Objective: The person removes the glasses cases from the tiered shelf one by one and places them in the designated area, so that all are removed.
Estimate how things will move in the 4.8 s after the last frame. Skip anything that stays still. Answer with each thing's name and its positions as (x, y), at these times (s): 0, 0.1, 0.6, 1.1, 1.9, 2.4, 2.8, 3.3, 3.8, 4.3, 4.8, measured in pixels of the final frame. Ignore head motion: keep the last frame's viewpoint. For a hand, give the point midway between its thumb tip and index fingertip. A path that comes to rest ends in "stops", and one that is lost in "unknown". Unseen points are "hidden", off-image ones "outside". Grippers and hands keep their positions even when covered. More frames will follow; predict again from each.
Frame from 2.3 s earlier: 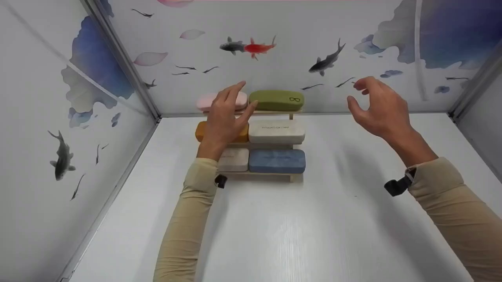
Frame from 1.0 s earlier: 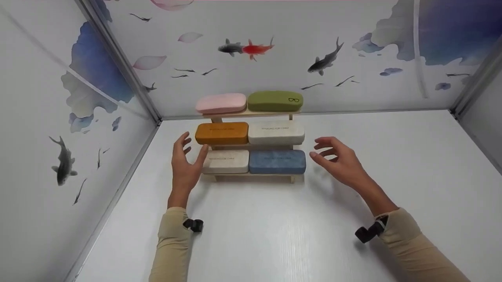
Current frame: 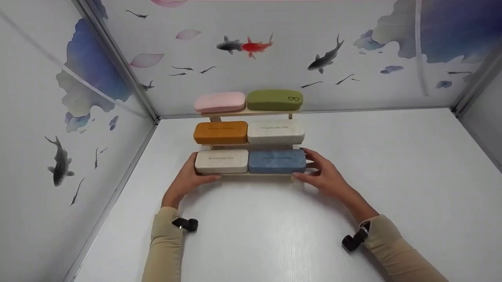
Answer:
blue glasses case: (277, 161) (277, 161) (278, 161) (281, 160) (300, 159) (318, 158) (332, 154) (338, 150) (336, 143) (329, 140) (325, 138)
right hand: (299, 162) (299, 161) (298, 162) (303, 160) (323, 159) (342, 158) (357, 155) (363, 151) (360, 145) (352, 142) (346, 138)

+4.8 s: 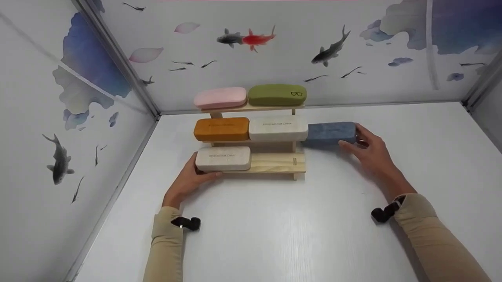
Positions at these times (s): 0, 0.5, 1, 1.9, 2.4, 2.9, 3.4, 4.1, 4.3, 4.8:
right hand: (352, 134) (348, 131) (344, 133) (349, 128) (328, 138) (300, 153) (278, 161) (256, 160) (251, 160) (247, 158)

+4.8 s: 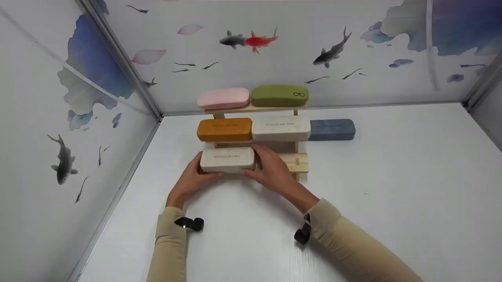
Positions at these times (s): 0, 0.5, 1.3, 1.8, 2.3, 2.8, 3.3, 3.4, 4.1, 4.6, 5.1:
beige glasses case: (228, 160) (231, 160) (248, 173) (273, 169) (298, 141) (321, 126) (340, 119) (344, 118) (365, 121) (382, 126) (388, 132)
right hand: (250, 158) (251, 161) (271, 172) (295, 167) (322, 142) (344, 129) (363, 124) (366, 123) (386, 127) (403, 130) (408, 134)

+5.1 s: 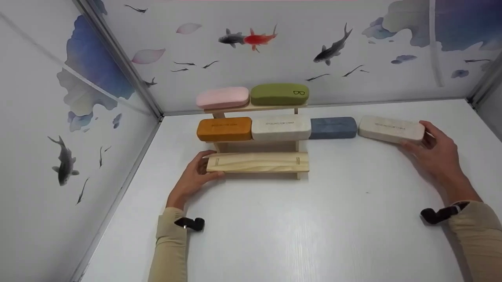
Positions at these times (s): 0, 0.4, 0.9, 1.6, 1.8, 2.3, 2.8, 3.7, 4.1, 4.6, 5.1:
right hand: (411, 131) (411, 134) (409, 130) (411, 125) (410, 124) (398, 116) (359, 119) (310, 129) (304, 127) stops

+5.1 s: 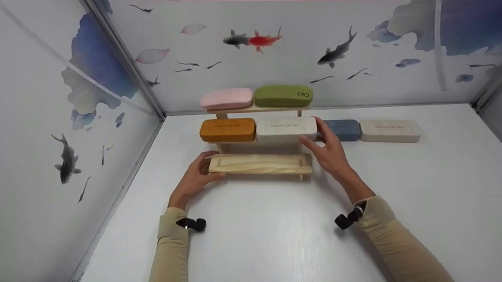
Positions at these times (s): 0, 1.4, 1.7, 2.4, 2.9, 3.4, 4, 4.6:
off-white glasses case: (287, 129) (325, 135) (336, 134) (342, 140) (338, 147) stops
right hand: (308, 128) (349, 135) (360, 135) (365, 138) (358, 143) (357, 145) stops

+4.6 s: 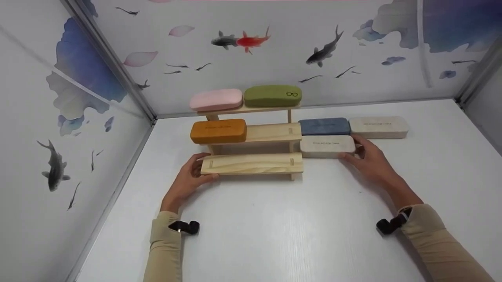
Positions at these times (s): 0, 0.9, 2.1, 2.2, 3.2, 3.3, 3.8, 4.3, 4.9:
right hand: (345, 144) (342, 132) (267, 134) (263, 134) (245, 132) (244, 131) (240, 129) (239, 132) (247, 136)

